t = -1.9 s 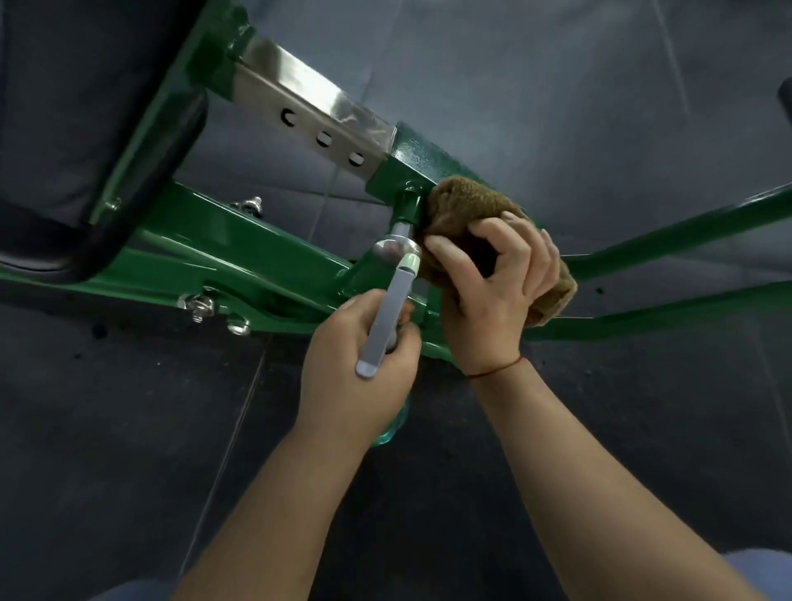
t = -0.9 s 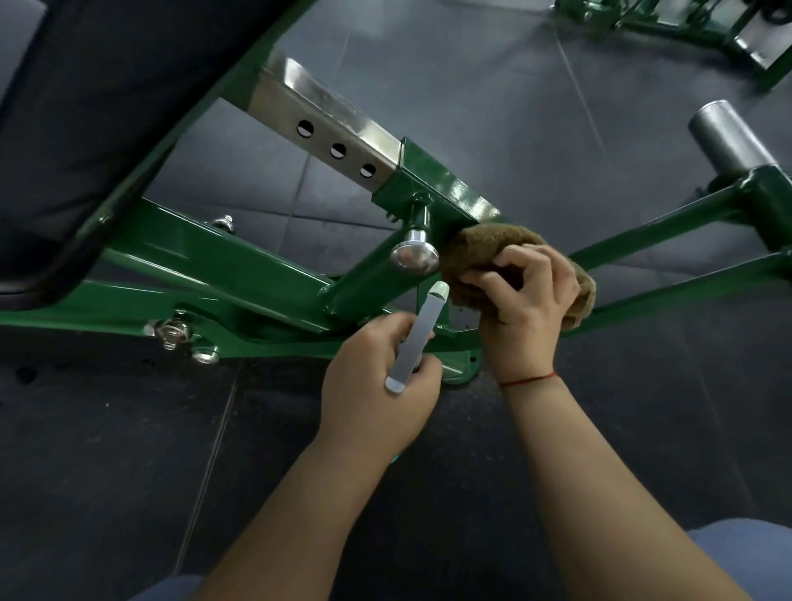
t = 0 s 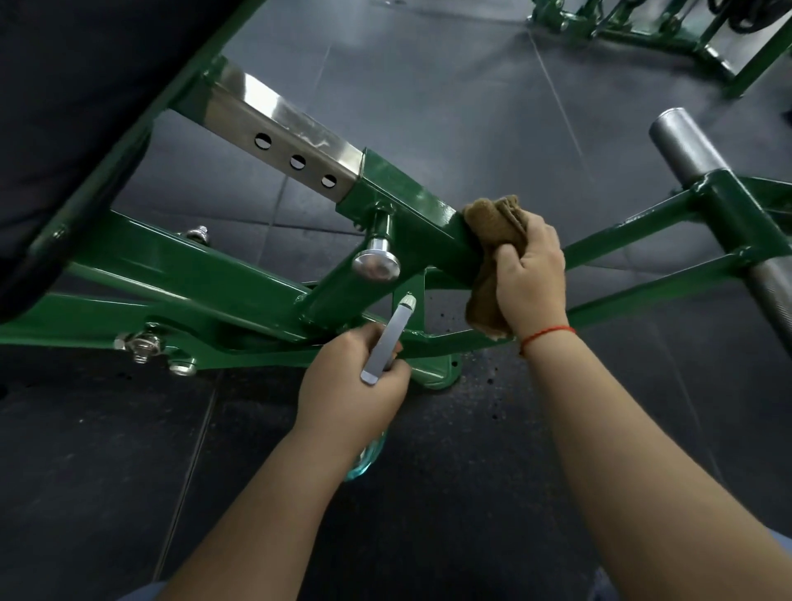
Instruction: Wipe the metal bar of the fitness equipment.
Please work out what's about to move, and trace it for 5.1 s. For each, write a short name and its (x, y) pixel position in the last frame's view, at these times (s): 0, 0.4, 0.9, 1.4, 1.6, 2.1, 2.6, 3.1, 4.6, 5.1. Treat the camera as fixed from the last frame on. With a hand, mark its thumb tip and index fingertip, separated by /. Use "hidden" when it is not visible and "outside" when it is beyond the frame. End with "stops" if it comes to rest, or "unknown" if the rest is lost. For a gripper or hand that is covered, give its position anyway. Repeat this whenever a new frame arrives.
teal spray bottle with grey trigger head: (380, 366) (372, 398) (368, 387) (357, 382) (354, 376) (344, 391) (349, 381) (410, 378) (560, 345) (524, 362)
brown cleaning cloth: (497, 263) (514, 346) (444, 355) (428, 325) (430, 326) (423, 330) (428, 339) (475, 361) (662, 310) (660, 305)
left hand: (397, 358)/(398, 365) (384, 381)/(378, 399) (381, 367)/(377, 381) (372, 359)/(360, 379) (368, 356)/(356, 373) (360, 371)/(351, 386) (364, 361)/(356, 378) (424, 371)/(414, 380) (563, 348)/(557, 339) (526, 360)/(525, 358)
right hand: (504, 247)/(506, 216) (523, 318)/(522, 311) (424, 362)/(423, 316) (426, 298)/(415, 293) (442, 294)/(451, 290) (410, 289)/(413, 281) (407, 357)/(391, 311) (491, 375)/(484, 328) (648, 312)/(704, 302) (638, 306)/(686, 296)

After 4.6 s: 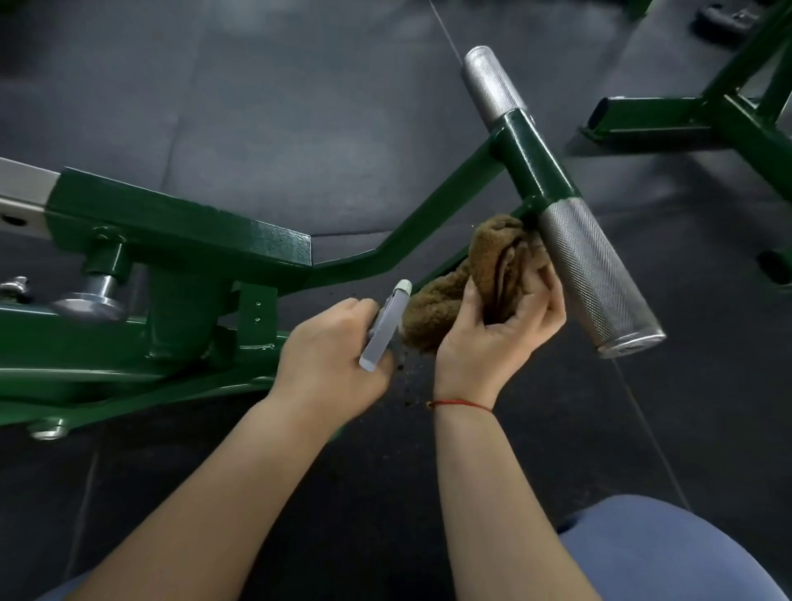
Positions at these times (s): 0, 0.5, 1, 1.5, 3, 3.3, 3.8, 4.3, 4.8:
teal spray bottle with grey trigger head: (379, 341) (341, 367) (288, 415) (233, 427) (169, 431) (191, 425) (191, 435) (193, 438) (185, 449)
brown cleaning cloth: (480, 280) (474, 275) (469, 280) (337, 375) (372, 340) (490, 238) (484, 251) (422, 307) (333, 349)
left hand: (384, 343)/(372, 335) (346, 365)/(340, 364) (298, 408)/(296, 408) (249, 416)/(246, 420) (183, 417)/(176, 425) (201, 413)/(199, 417) (198, 431)/(198, 431) (199, 430)/(202, 427) (195, 439)/(196, 436)
right hand: (467, 285)/(518, 262) (454, 281)/(498, 261) (455, 287)/(501, 262) (344, 365)/(367, 350) (373, 325)/(365, 258) (449, 220)/(459, 203) (425, 227)/(439, 235) (368, 288)/(378, 305) (285, 317)/(301, 322)

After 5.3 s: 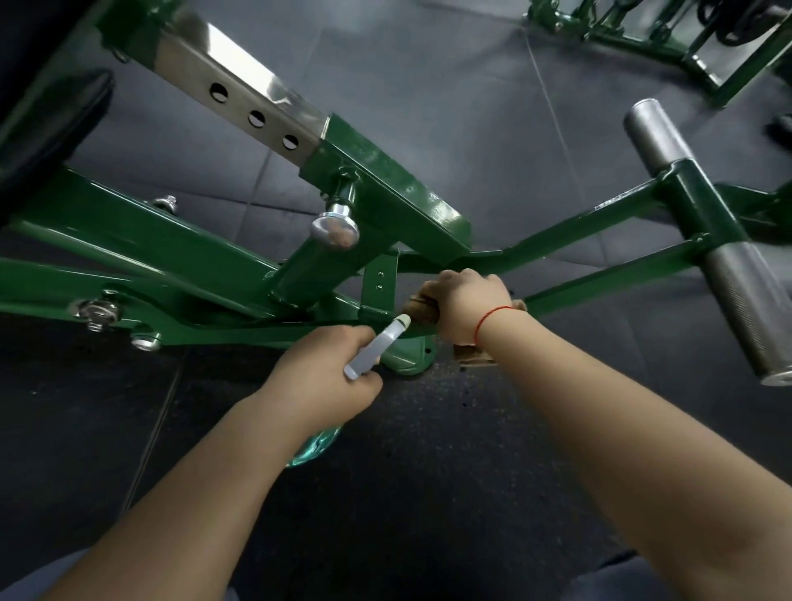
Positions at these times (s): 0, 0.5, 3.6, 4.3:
teal spray bottle with grey trigger head: (360, 371) (387, 362) (116, 372) (63, 367)
brown cleaning cloth: (464, 325) (638, 261) (317, 354) (242, 356)
left hand: (371, 369)/(371, 370) (397, 359)/(399, 360) (142, 380)/(107, 370) (83, 373)/(57, 364)
right hand: (420, 306)/(424, 305) (609, 256)/(588, 223) (316, 353)/(338, 354) (236, 354)/(260, 345)

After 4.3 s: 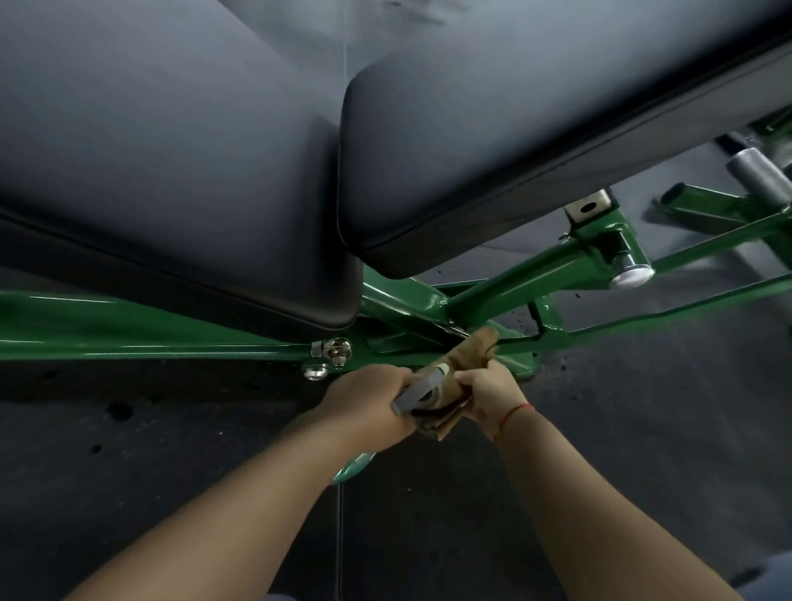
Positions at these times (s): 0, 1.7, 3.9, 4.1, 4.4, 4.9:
teal spray bottle with grey trigger head: (403, 406) (386, 422) hidden hidden hidden (319, 448)
brown cleaning cloth: (452, 378) hidden hidden hidden hidden (337, 392)

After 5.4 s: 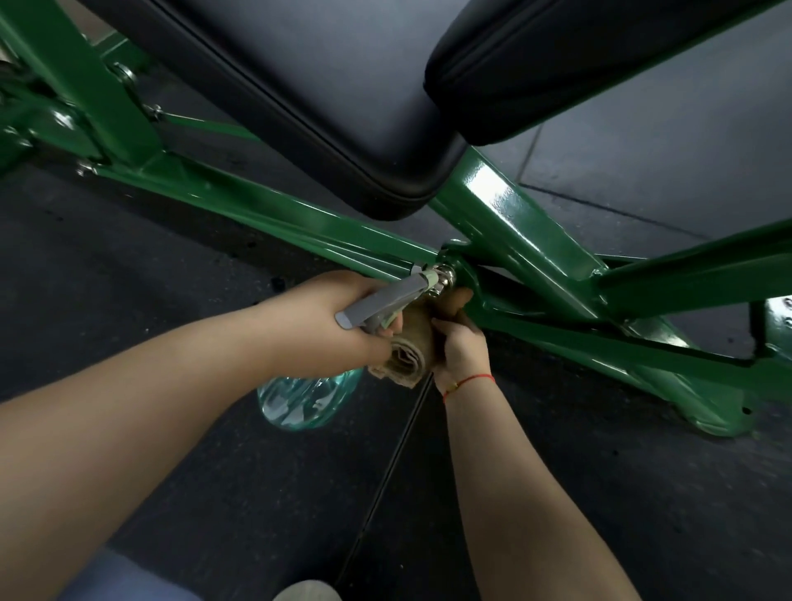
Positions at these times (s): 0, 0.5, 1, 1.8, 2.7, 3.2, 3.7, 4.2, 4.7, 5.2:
teal spray bottle with grey trigger head: (354, 337) (363, 340) (417, 340) (530, 348) (439, 323) (375, 318) (371, 320) (382, 320) (442, 331) (481, 333)
brown cleaning cloth: (418, 335) (446, 328) (520, 315) (659, 341) (571, 259) (502, 213) (510, 247) (493, 219) (616, 310) (576, 288)
left hand: (388, 338)/(408, 338) (396, 342)/(409, 333) (449, 343)/(449, 335) (554, 315)/(541, 329) (472, 297)/(449, 308) (405, 297)/(381, 304) (409, 295)/(388, 306) (415, 296)/(392, 308) (473, 310)/(451, 318) (518, 321)/(505, 326)
right hand: (429, 326)/(432, 307) (465, 324)/(482, 298) (551, 298)/(548, 269) (708, 336)/(721, 309) (538, 259)/(580, 222) (455, 191)/(464, 152) (503, 275)/(485, 244) (462, 253)/(437, 244) (598, 361)/(563, 341) (598, 324)/(554, 279)

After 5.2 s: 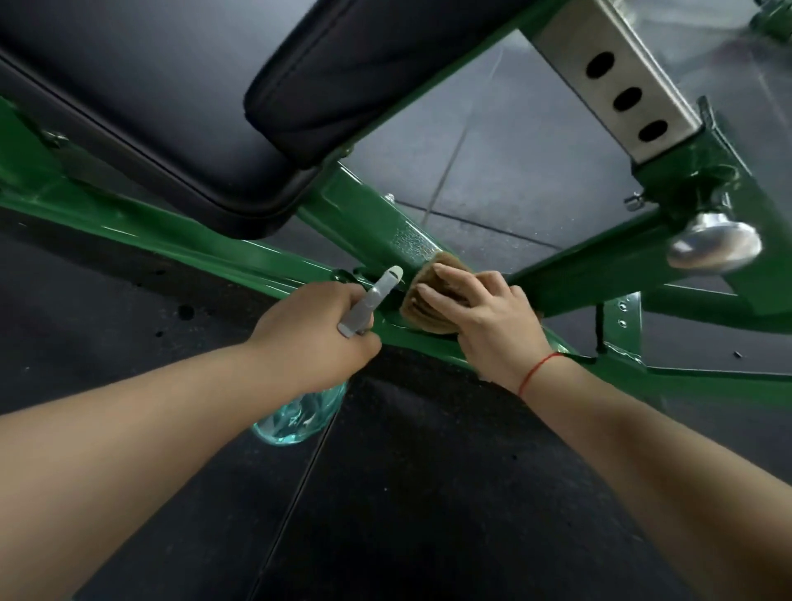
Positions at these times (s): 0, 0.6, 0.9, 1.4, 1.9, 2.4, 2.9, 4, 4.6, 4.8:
teal spray bottle with grey trigger head: (342, 344) (380, 352) (430, 342) (424, 343) (393, 353) (417, 354) (419, 355) (398, 368) (407, 375) (394, 370)
brown cleaning cloth: (452, 301) (539, 358) (601, 308) (598, 305) (526, 308) (612, 276) (666, 327) (578, 320) (560, 332) (645, 300)
left hand: (378, 332)/(364, 336) (415, 342)/(403, 342) (467, 333)/(455, 332) (468, 333)/(450, 332) (443, 339)/(422, 340) (463, 341)/(440, 341) (459, 345)/(444, 349) (439, 361)/(424, 360) (448, 370)/(432, 367) (435, 362)/(420, 362)
right hand: (473, 333)/(432, 294) (521, 357)/(499, 333) (592, 345)/(566, 296) (579, 331)/(554, 288) (481, 317)/(467, 272) (604, 307)/(582, 252) (665, 341)/(669, 297) (585, 330)/(559, 286) (521, 341)/(504, 317) (648, 313)/(626, 287)

